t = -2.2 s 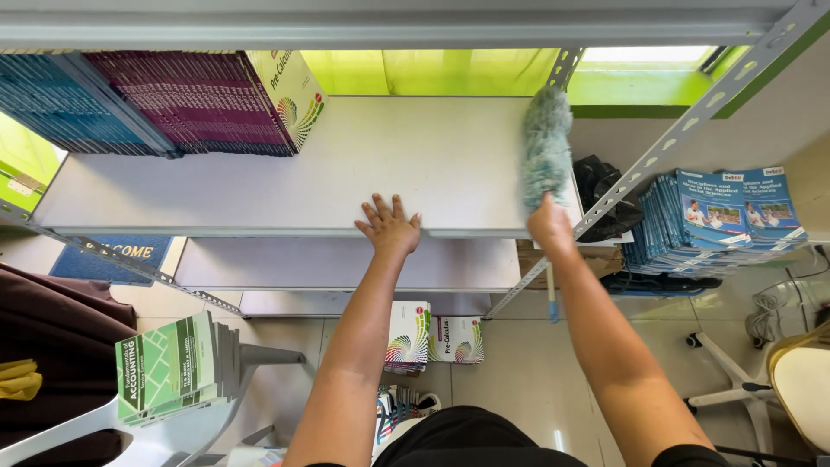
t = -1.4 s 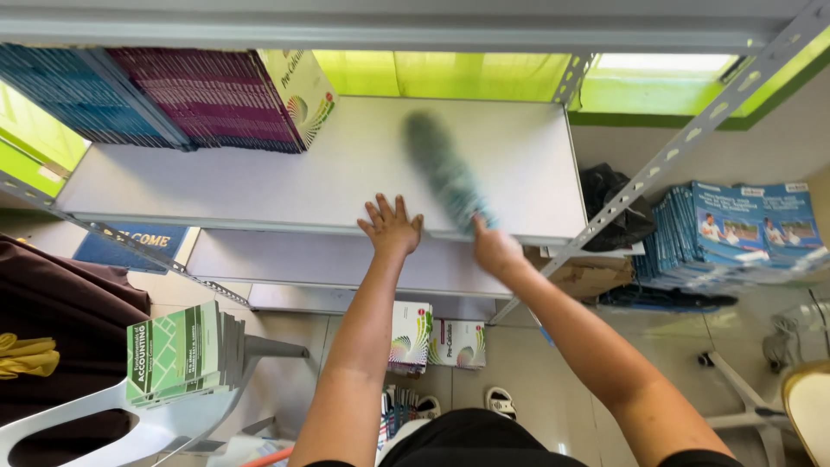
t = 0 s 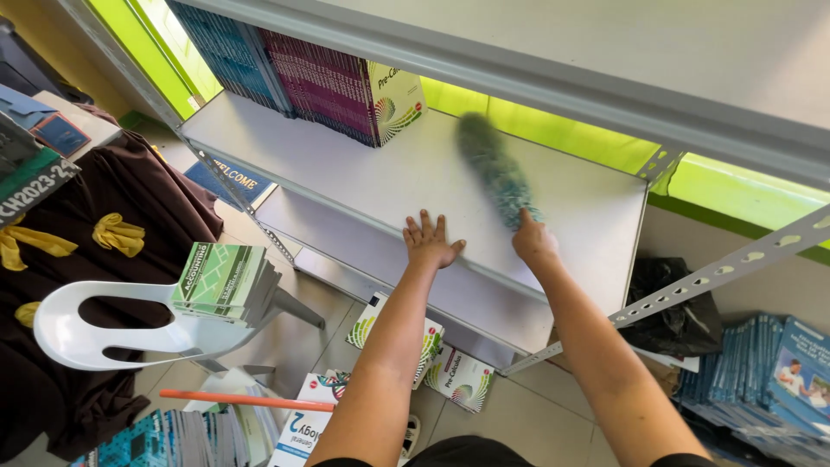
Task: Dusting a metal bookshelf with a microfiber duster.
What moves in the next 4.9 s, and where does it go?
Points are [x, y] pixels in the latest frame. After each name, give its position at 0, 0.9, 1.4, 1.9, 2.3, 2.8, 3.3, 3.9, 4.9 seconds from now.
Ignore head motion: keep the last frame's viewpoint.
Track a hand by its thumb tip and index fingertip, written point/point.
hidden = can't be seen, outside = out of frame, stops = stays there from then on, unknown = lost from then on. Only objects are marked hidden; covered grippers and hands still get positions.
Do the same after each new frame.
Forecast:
fluffy teal microfiber duster: [498, 173] [460, 181] [482, 169] [477, 172] [457, 164] [405, 181] [408, 174] [391, 177] [395, 179]
left hand: [464, 240]/[441, 214] [463, 234]/[443, 212] [465, 236]/[446, 213] [459, 244]/[440, 220] [459, 239]/[441, 215] [427, 236]/[395, 223] stops
right hand: [522, 231]/[523, 207] [504, 233]/[494, 214] [517, 220]/[509, 201] [503, 228]/[498, 209] [493, 218]/[485, 199] [456, 220]/[445, 205] [459, 213]/[450, 197] [448, 217]/[438, 202] [450, 219]/[439, 201]

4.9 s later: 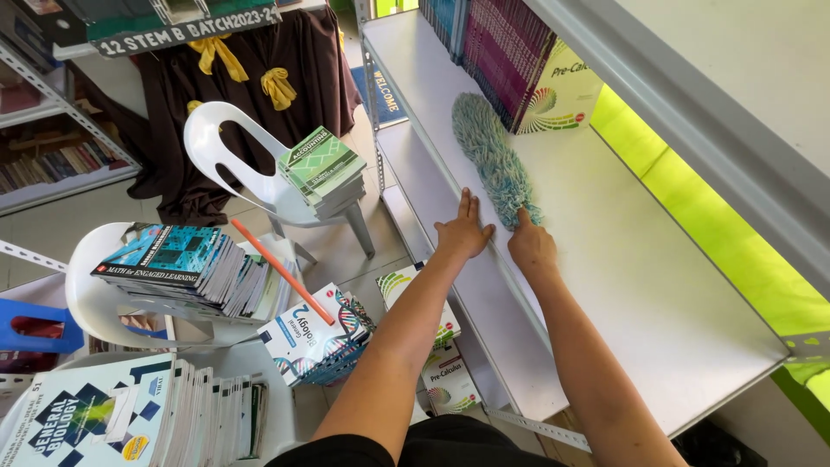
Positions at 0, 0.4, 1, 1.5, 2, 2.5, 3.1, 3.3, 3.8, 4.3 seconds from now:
fluffy teal microfiber duster: [495, 160] [491, 154] [481, 138] [452, 136] [442, 103] [439, 77] [413, 38] [372, 45] [408, 52] [446, 121]
left hand: [491, 226]/[473, 194] [490, 222]/[471, 191] [482, 216]/[472, 192] [442, 174]/[442, 160] [419, 125]/[411, 106] [407, 100]/[392, 84] [402, 95]/[382, 87] [401, 95]/[384, 86] [398, 94]/[381, 85] [430, 139]/[419, 120]
right hand: [520, 228]/[522, 207] [518, 223]/[521, 203] [504, 206]/[507, 187] [477, 206]/[482, 188] [474, 170]/[476, 151] [466, 141]/[465, 125] [442, 90]/[436, 72] [415, 90]/[409, 72] [435, 111]/[428, 96] [484, 186]/[482, 170]

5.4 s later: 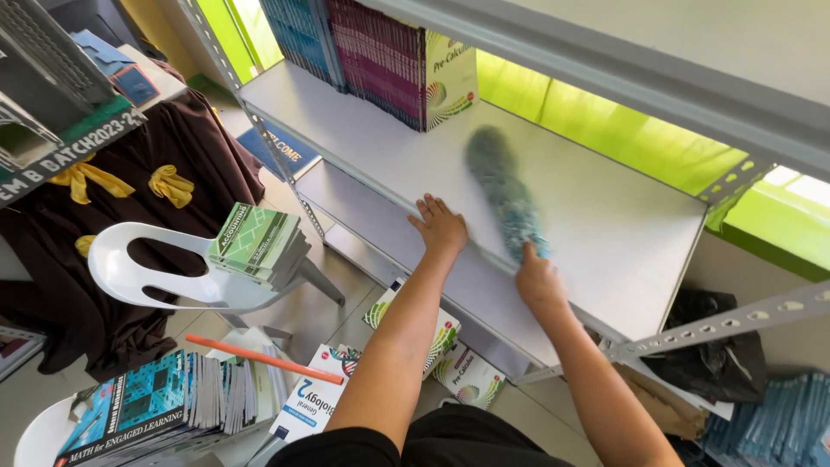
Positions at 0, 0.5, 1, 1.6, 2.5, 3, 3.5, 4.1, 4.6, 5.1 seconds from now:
fluffy teal microfiber duster: [506, 193] [525, 203] [565, 220] [525, 223] [567, 241] [526, 239] [543, 229] [628, 245] [598, 219] [573, 216]
left hand: [458, 218]/[436, 199] [503, 235]/[482, 210] [508, 240]/[495, 213] [515, 243]/[505, 216] [518, 244]/[516, 221] [506, 250]/[513, 223] [507, 253]/[513, 228] [518, 260]/[521, 235] [512, 270]/[515, 247] [530, 266]/[532, 245]
right hand: [530, 267]/[528, 243] [540, 277]/[542, 249] [565, 294]/[577, 274] [538, 299]/[546, 281] [553, 325]/[564, 306] [543, 317]/[552, 302] [546, 307]/[553, 292] [593, 302]/[606, 292] [570, 271]/[577, 264] [615, 261]/[612, 270]

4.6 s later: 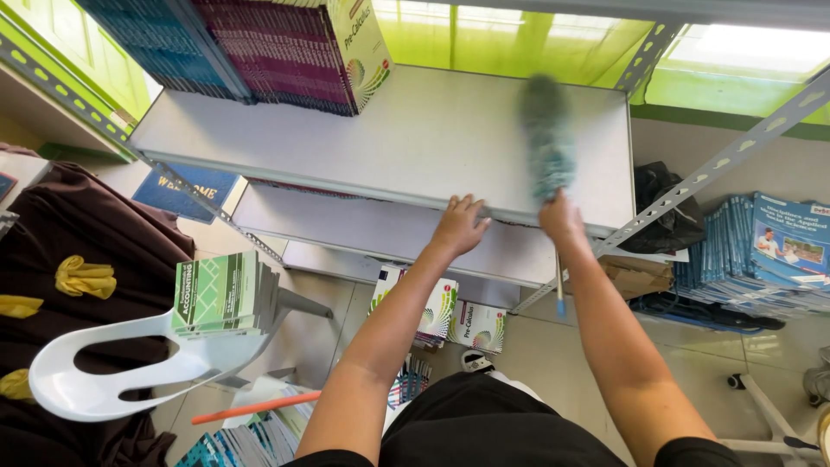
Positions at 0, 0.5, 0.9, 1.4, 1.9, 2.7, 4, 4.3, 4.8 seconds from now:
fluffy teal microfiber duster: [547, 143] [525, 149] [521, 161] [456, 154] [445, 149] [443, 138] [443, 143] [423, 154] [438, 173]
left hand: [488, 224]/[482, 201] [503, 213]/[497, 192] [492, 242]/[487, 207] [453, 237]/[445, 202] [448, 231]/[439, 200] [436, 216]/[434, 183] [414, 242]/[416, 205] [407, 256]/[404, 218] [382, 263]/[385, 226]
right hand: [541, 202]/[544, 193] [576, 176]/[576, 185] [551, 168]/[540, 177] [562, 164]/[551, 171] [542, 177]/[553, 155] [545, 181]/[558, 163] [557, 178]/[559, 172] stops

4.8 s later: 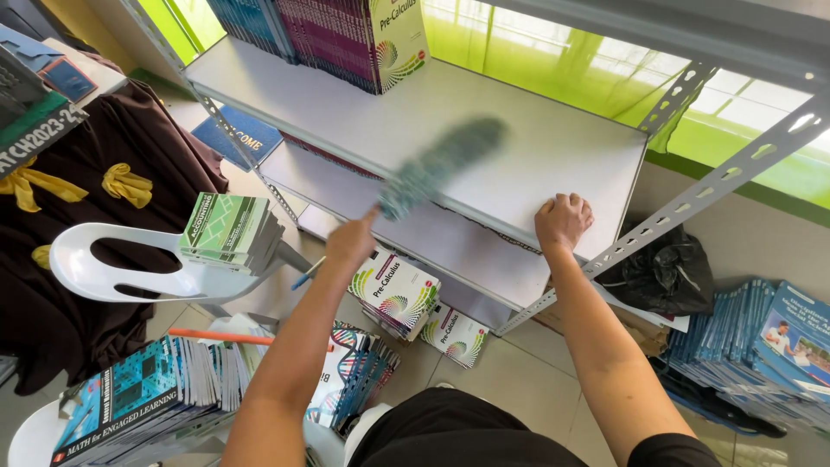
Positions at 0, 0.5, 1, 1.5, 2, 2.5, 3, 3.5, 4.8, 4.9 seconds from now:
fluffy teal microfiber duster: [438, 167] [436, 151] [426, 119] [551, 171] [540, 172] [562, 212] [575, 215] [520, 173] [556, 193] [557, 191]
left hand: [364, 235]/[377, 203] [376, 216]/[384, 187] [401, 177]/[398, 162] [469, 212]/[484, 189] [473, 237]/[494, 214] [459, 256]/[489, 233] [475, 261]/[503, 235] [465, 253]/[478, 222] [470, 247]/[493, 225] [477, 255]/[500, 230]
right hand: [551, 201]/[555, 198] [552, 202]/[557, 198] [550, 204]/[557, 201] [573, 188]/[588, 183] [572, 186]/[595, 183] [581, 203]/[610, 202] [557, 206]/[588, 197] [560, 208]/[587, 200] [591, 213]/[616, 217] [585, 213]/[613, 215]

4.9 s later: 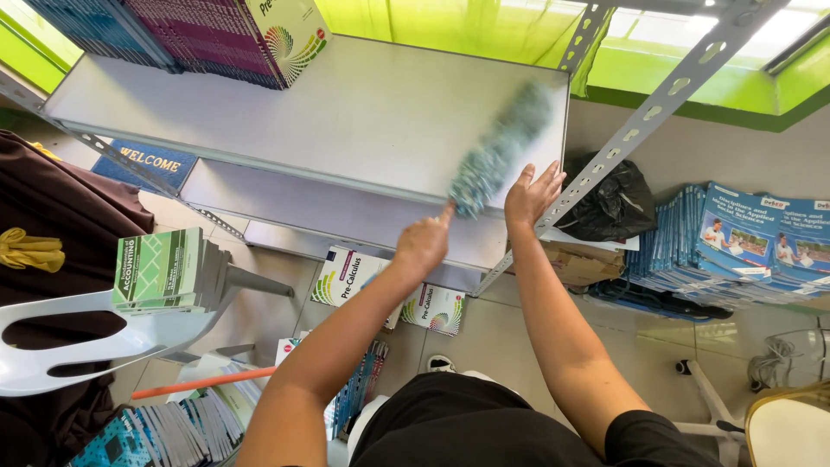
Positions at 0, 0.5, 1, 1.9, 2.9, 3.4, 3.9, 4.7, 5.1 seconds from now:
fluffy teal microfiber duster: [498, 150] [499, 173] [495, 118] [454, 137] [485, 193] [504, 193] [504, 195] [523, 141] [530, 124]
left hand: [432, 235]/[450, 204] [409, 245]/[430, 210] [426, 166]/[445, 147] [411, 234]/[422, 199] [415, 289]/[430, 250] [425, 279]/[436, 238] [426, 284]/[446, 246] [457, 208]/[468, 180] [474, 191]/[476, 168]
right hand: [532, 165]/[559, 161] [534, 167]/[562, 158] [533, 170]/[555, 163] [531, 165]/[553, 159] [530, 161]/[548, 157] [543, 156]/[556, 156] [549, 157]/[564, 158] [530, 159]/[546, 157] [528, 160]/[547, 157]

